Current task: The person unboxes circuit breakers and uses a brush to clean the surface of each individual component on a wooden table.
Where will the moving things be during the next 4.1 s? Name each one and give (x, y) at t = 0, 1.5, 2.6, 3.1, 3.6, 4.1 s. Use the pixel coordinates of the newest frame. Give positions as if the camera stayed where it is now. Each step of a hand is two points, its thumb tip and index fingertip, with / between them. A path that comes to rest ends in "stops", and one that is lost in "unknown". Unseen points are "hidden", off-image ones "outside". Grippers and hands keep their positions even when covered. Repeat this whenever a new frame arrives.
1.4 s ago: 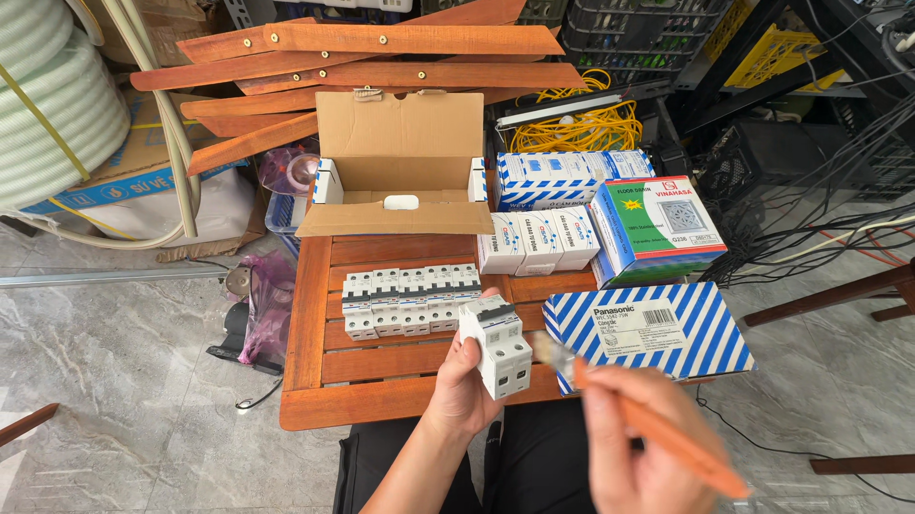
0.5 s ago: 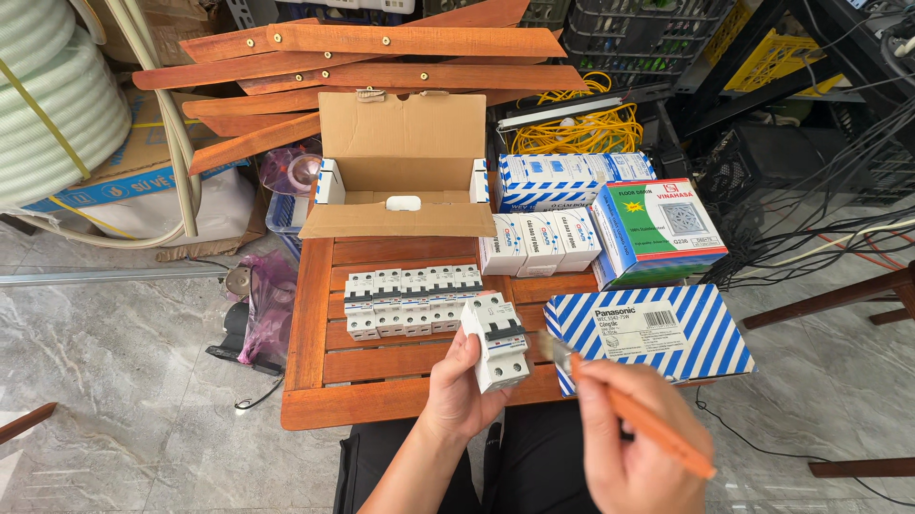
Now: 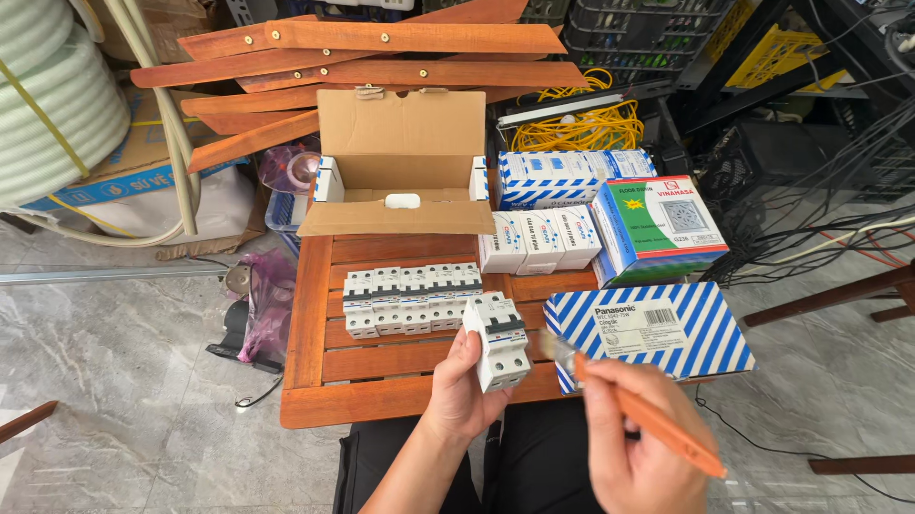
orange-handled paintbrush: (632, 405) (630, 407) (579, 368) (575, 382) (558, 394) (569, 395)
left hand: (477, 336)/(495, 299) (515, 350)/(503, 320) (463, 321)/(497, 308) (454, 322)/(502, 304) (450, 316)/(505, 300) (445, 319)/(490, 299)
right hand: (584, 381)/(579, 373) (600, 387)/(592, 376) (549, 354)/(541, 343) (546, 365)/(541, 353) (532, 379)/(525, 366) (540, 382)/(530, 371)

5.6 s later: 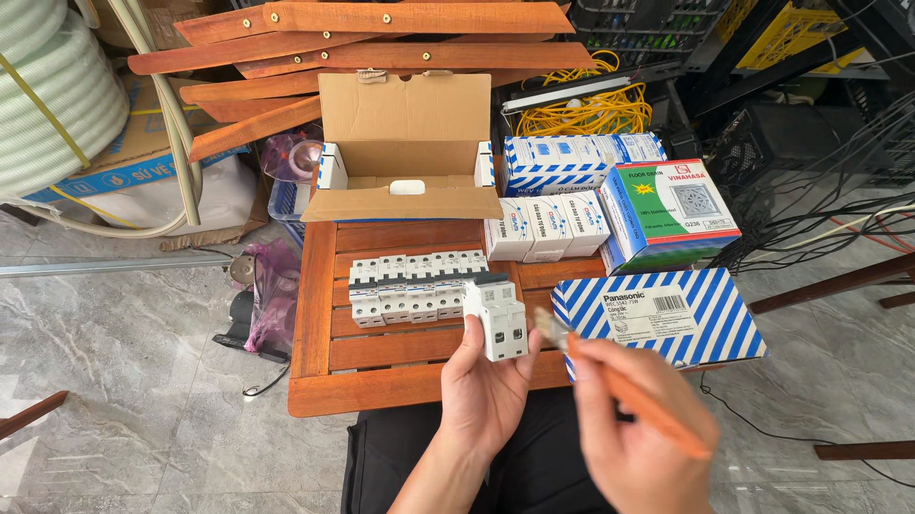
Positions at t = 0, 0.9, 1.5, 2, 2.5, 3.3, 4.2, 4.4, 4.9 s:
orange-handled paintbrush: (623, 387) (634, 384) (609, 410) (612, 410) (620, 409) (557, 415) (607, 404) (528, 452) (539, 447)
white two-pole circuit breaker: (496, 316) (493, 319) (493, 319) (491, 334) (483, 330) (506, 342) (498, 336) stops
left hand: (469, 315)/(502, 297) (467, 321)/(493, 299) (469, 322)/(487, 300) (485, 343)/(489, 308) (443, 324)/(500, 305) (459, 338)/(527, 321) (452, 332)/(515, 311) (451, 328)/(520, 309) (448, 328)/(526, 312)
right hand: (579, 359)/(577, 350) (591, 363)/(587, 352) (571, 384)/(568, 375) (582, 393)/(576, 384) (586, 388)/(582, 379) (531, 385)/(524, 375) (568, 377)/(567, 364) (497, 422)/(490, 405) (508, 419)/(504, 408)

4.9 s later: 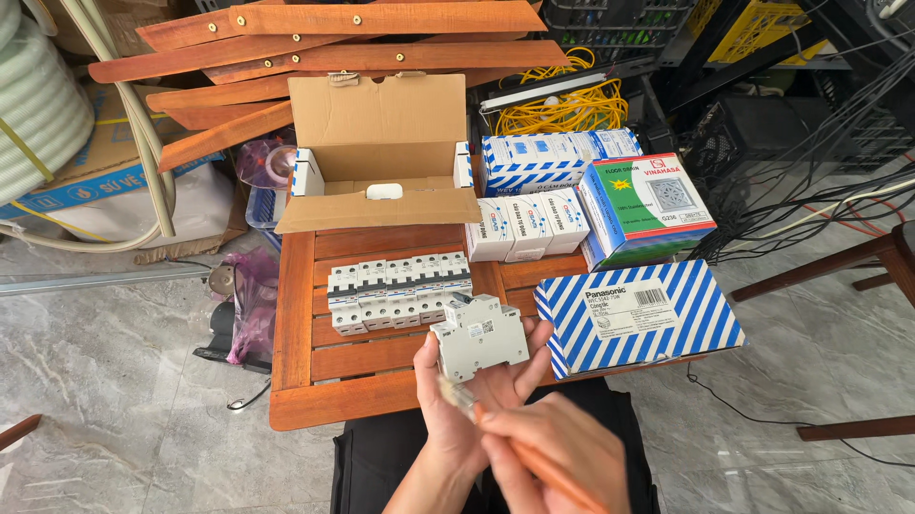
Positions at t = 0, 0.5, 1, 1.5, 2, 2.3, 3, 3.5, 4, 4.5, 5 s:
orange-handled paintbrush: (525, 454) (537, 442) (638, 405) (638, 398) (651, 394) (633, 355) (473, 146) (336, 104) (337, 136) (343, 152) (340, 138)
white two-pole circuit breaker: (480, 337) (486, 341) (485, 347) (469, 341) (474, 330) (484, 337) (422, 208) (336, 141) (334, 167) (337, 181) (331, 179)
left hand: (432, 335)/(510, 315) (439, 338)/(514, 314) (443, 345)/(501, 309) (481, 352)/(497, 322) (473, 323)/(500, 314) (510, 343)/(477, 295) (430, 207)/(391, 159) (313, 187)/(303, 162) (333, 199)/(320, 167) (330, 199)/(317, 168) (306, 200)/(279, 189)
right hand: (492, 427)/(488, 416) (509, 410)/(503, 401) (610, 377)/(603, 370) (605, 375)/(601, 367) (621, 374)/(615, 365) (625, 331)/(609, 365) (423, 245)/(439, 169) (343, 181)/(350, 125) (334, 200)/(346, 161) (342, 202)/(359, 176) (328, 172)/(355, 159)

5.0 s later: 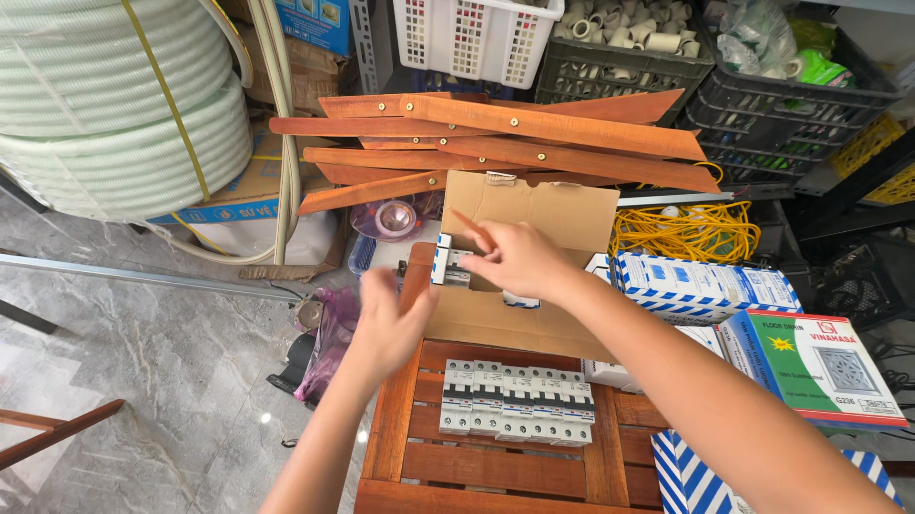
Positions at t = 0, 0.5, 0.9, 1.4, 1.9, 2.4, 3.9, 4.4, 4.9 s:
orange-handled paintbrush: (482, 236) (676, 486) outside outside outside outside outside outside outside
white two-pole circuit breaker: (457, 397) (455, 402) (504, 468) outside outside outside (634, 480) stops
left hand: (441, 294)/(410, 269) (458, 451)/(461, 370) outside/(504, 415) outside/(597, 462) outside/(601, 428) (581, 465)/(614, 448) (606, 429)/(622, 440) (614, 432)/(626, 437) (609, 433)/(628, 424)
right hand: (463, 266)/(491, 258) (665, 471)/(635, 507) outside outside outside outside outside outside outside

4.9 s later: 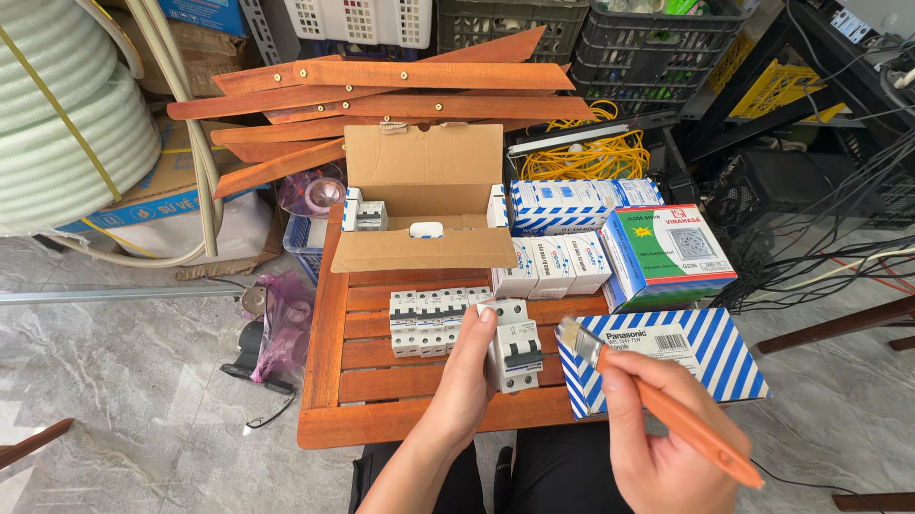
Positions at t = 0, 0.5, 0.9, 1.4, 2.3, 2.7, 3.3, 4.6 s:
orange-handled paintbrush: (655, 401) (642, 392) (628, 390) (608, 407) (597, 430) (658, 411) (616, 445) (639, 411)
white two-pole circuit breaker: (512, 344) (512, 349) (513, 353) (515, 353) (528, 360) (519, 357) (503, 350) (498, 343)
left hand: (490, 311)/(512, 307) (486, 316)/(515, 313) (487, 329)/(514, 309) (491, 331)/(516, 314) (509, 357)/(530, 321) (505, 359)/(510, 309) (483, 347)/(501, 315) (481, 349)/(496, 313)
right hand: (611, 364)/(607, 355) (594, 368)/(591, 356) (580, 369)/(579, 354) (564, 381)/(553, 367) (565, 396)/(554, 384) (615, 382)/(606, 371) (568, 399)/(556, 390) (593, 383)/(586, 375)

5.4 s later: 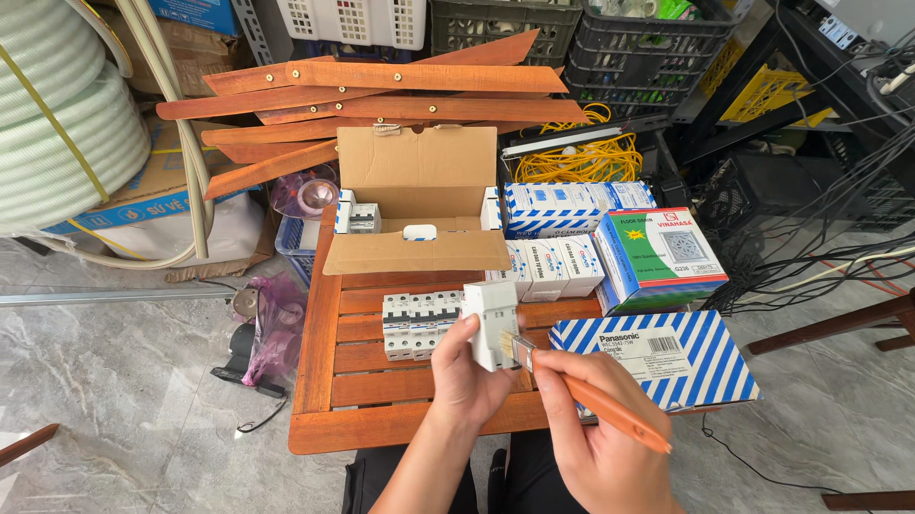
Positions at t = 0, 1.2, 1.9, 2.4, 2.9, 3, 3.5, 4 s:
orange-handled paintbrush: (583, 393) (587, 389) (593, 406) (581, 417) (674, 403) (664, 404) (590, 432) (589, 440)
white two-pole circuit breaker: (492, 324) (504, 336) (506, 343) stops
left hand: (476, 316)/(502, 298) (473, 302)/(517, 307) (475, 311)/(514, 313) (481, 321)/(518, 320) (499, 349)/(527, 315) (495, 346)/(521, 314) (497, 349)/(519, 330) (494, 346)/(507, 301)
right hand: (548, 371)/(540, 361) (549, 375)/(541, 358) (553, 376)/(554, 359) (545, 383)/(543, 367) (626, 373)/(618, 360) (619, 373)/(611, 363) (552, 403)/(543, 395) (553, 403)/(544, 398)

